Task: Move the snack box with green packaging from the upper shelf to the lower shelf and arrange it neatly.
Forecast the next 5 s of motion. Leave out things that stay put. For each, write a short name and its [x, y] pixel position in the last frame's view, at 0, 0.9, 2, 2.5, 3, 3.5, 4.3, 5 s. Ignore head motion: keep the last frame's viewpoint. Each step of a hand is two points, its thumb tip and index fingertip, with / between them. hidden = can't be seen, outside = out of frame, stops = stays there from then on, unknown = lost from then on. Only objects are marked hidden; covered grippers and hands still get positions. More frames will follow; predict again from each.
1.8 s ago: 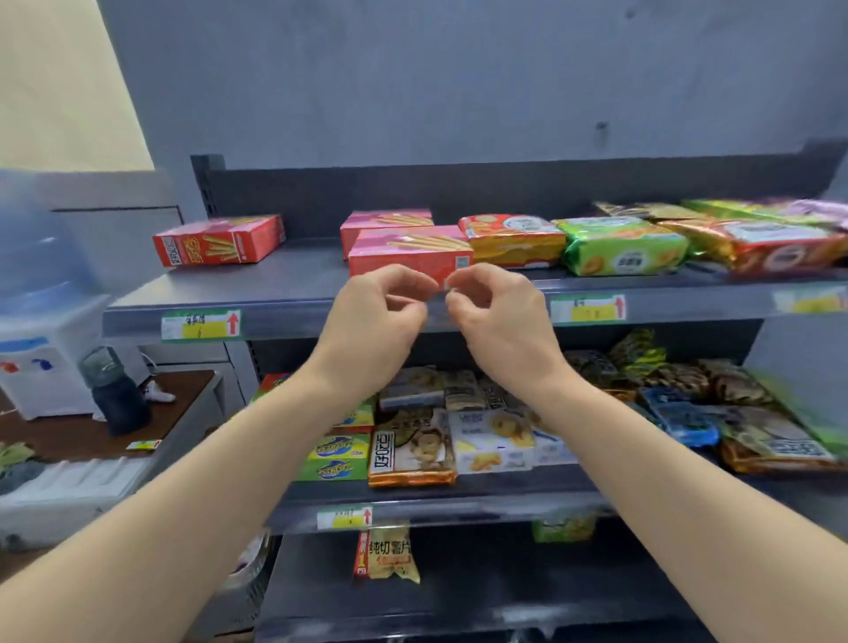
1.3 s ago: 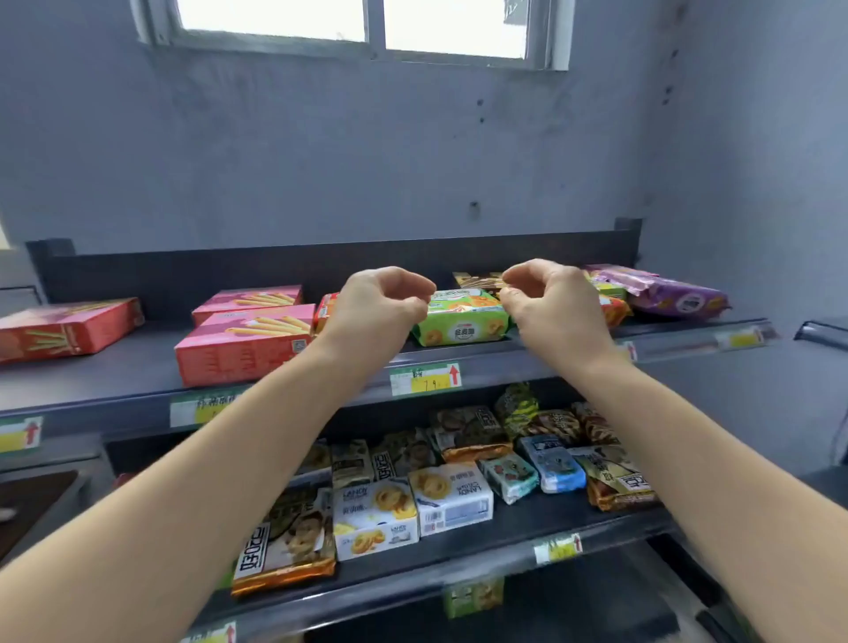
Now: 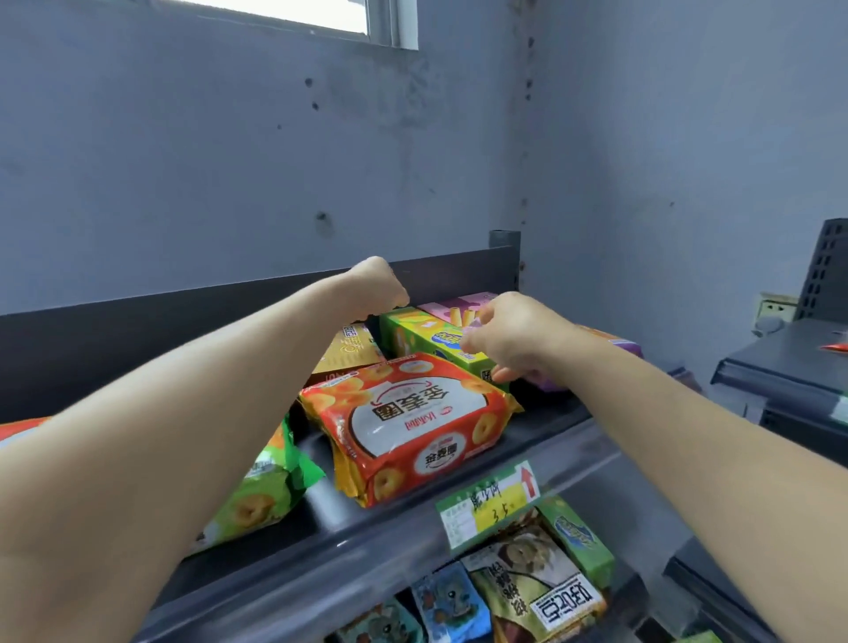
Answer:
green and yellow snack box: [435, 338] [430, 338] [359, 424] hidden hidden hidden outside outside
left hand: [398, 297]/[399, 298] [411, 308]/[400, 306] [167, 336]/[89, 298] unknown
right hand: [465, 339]/[475, 335] [451, 355]/[473, 352] [500, 401]/[555, 348] unknown

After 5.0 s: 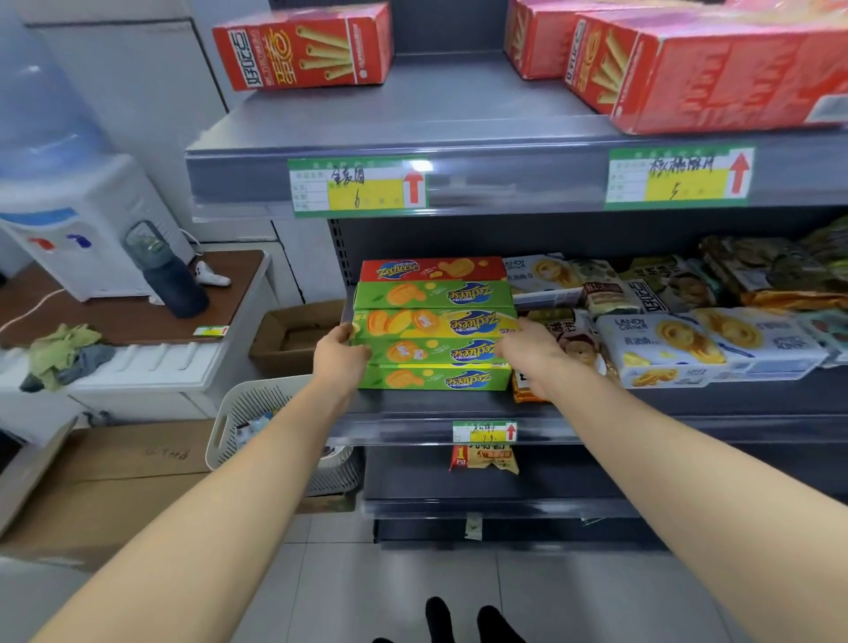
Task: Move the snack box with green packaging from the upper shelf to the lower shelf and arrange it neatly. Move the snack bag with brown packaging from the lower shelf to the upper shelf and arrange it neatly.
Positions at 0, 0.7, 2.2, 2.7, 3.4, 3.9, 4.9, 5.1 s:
left hand: [366, 350]/[347, 323] [574, 330]/[601, 317] outside outside outside outside outside outside
right hand: [505, 349]/[497, 329] [625, 330]/[622, 310] outside outside outside outside outside outside

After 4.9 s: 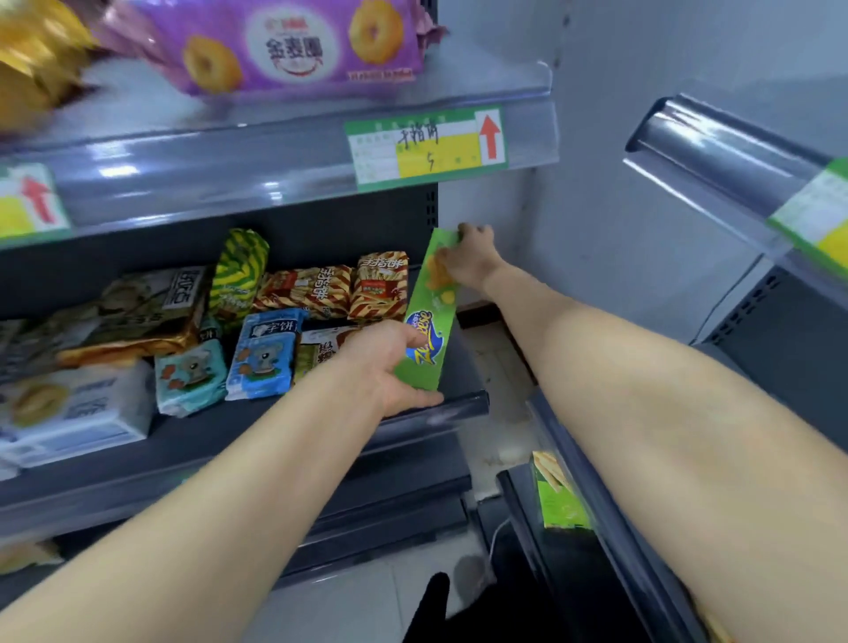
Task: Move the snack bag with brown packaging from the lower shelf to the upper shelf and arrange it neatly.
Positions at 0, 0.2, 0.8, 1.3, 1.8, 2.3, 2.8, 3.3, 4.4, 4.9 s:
green snack box: [432, 308] [406, 327] [97, 431] outside outside outside outside outside outside outside
left hand: [428, 349]/[419, 343] [368, 383]/[378, 376] unknown
right hand: [442, 248]/[462, 231] [433, 261]/[456, 244] [136, 385]/[192, 361] outside outside outside outside outside outside outside

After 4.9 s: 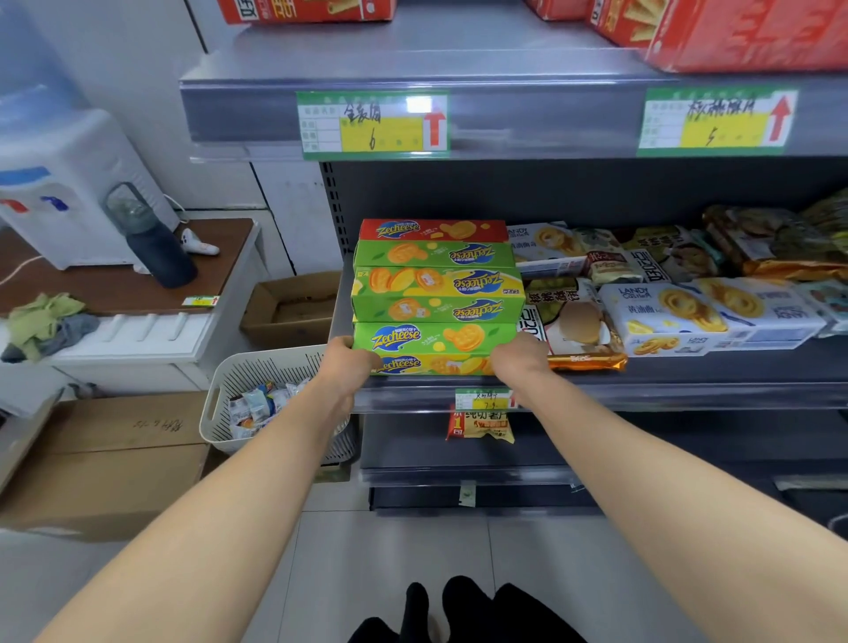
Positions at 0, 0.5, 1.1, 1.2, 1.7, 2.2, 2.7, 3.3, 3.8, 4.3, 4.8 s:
brown walnut cookie bag: [570, 325] [570, 325] [570, 325] [570, 325] [570, 325] [570, 325] [576, 329] [564, 324] [593, 308] [589, 337] [647, 383]
left hand: [383, 366]/[369, 348] [407, 329]/[407, 307] [562, 341]/[567, 324] [583, 348]/[596, 334] [611, 356]/[627, 354] [593, 352]/[593, 356] [584, 351]/[586, 350] [582, 342]/[573, 336] [622, 305]/[612, 294] [561, 381]/[585, 364] [545, 448]/[560, 404]
right hand: [507, 353]/[508, 347] [517, 342]/[518, 324] [632, 338]/[629, 322] [653, 332]/[646, 314] [655, 321]/[642, 298] [631, 314]/[619, 286] [586, 306]/[569, 287] [546, 292]/[546, 287] [576, 263]/[572, 271] [619, 297]/[619, 274] [709, 346]/[717, 319]

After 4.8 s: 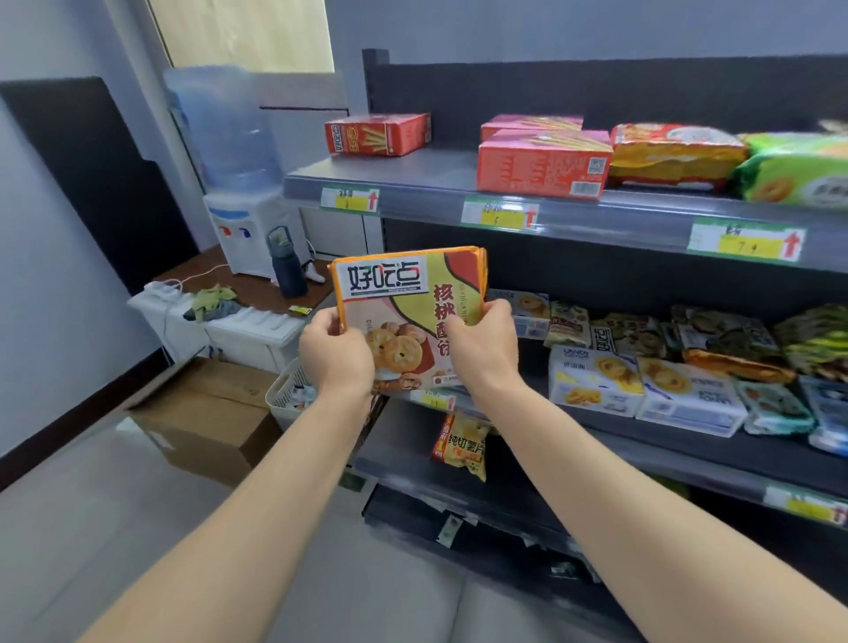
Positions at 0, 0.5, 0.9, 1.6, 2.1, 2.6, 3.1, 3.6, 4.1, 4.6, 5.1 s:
brown walnut cookie bag: [409, 320] [440, 143] [461, 51] [451, 68] [470, 90] [527, 99] [556, 110] [543, 122] [543, 119] [542, 119] [545, 109]
pink egg roll box: [530, 125] [530, 125] [530, 125] [530, 125] [530, 125] [577, 134] [614, 144] [617, 151] stops
left hand: [346, 326]/[356, 309] [358, 134]/[369, 102] [390, 48]/[405, 19] [389, 54]/[404, 31] [409, 76]/[430, 58] [473, 90]/[488, 75] [506, 104]/[520, 84] [488, 94]/[494, 92] [493, 96]/[498, 95] [490, 102]/[498, 95] [531, 39]/[529, 44]
right hand: [448, 312]/[470, 307] [488, 131]/[515, 126] [494, 38]/[511, 31] [465, 58]/[467, 60] [481, 81]/[479, 81] [536, 81]/[538, 85] [568, 86]/[573, 89] [572, 95]/[567, 98] [564, 96]/[565, 102] [562, 97]/[561, 101] [565, 58]/[566, 63]

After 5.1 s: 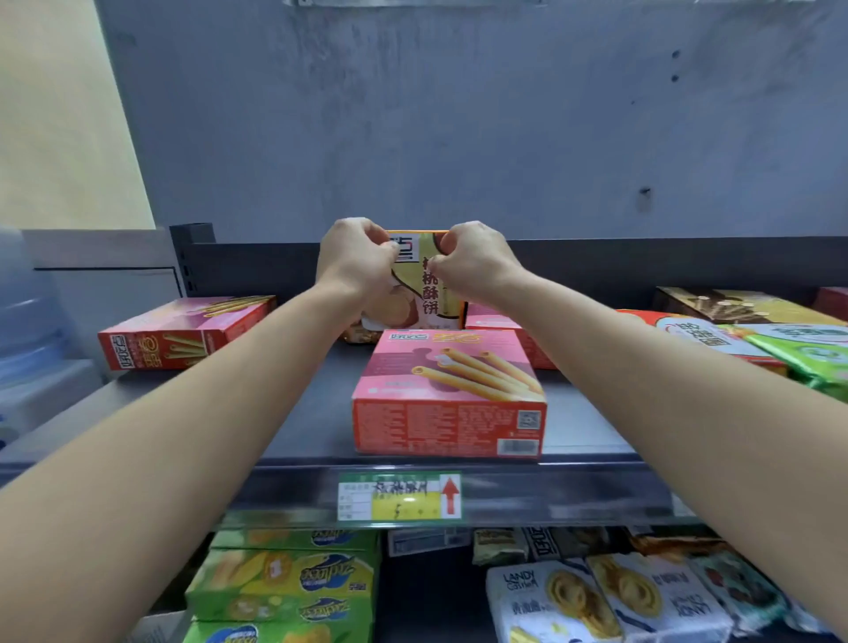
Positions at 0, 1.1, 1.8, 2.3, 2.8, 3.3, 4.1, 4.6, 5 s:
left hand: [393, 236]/[390, 238] outside outside outside outside outside outside outside outside
right hand: [437, 255]/[437, 257] outside outside outside outside outside outside outside outside

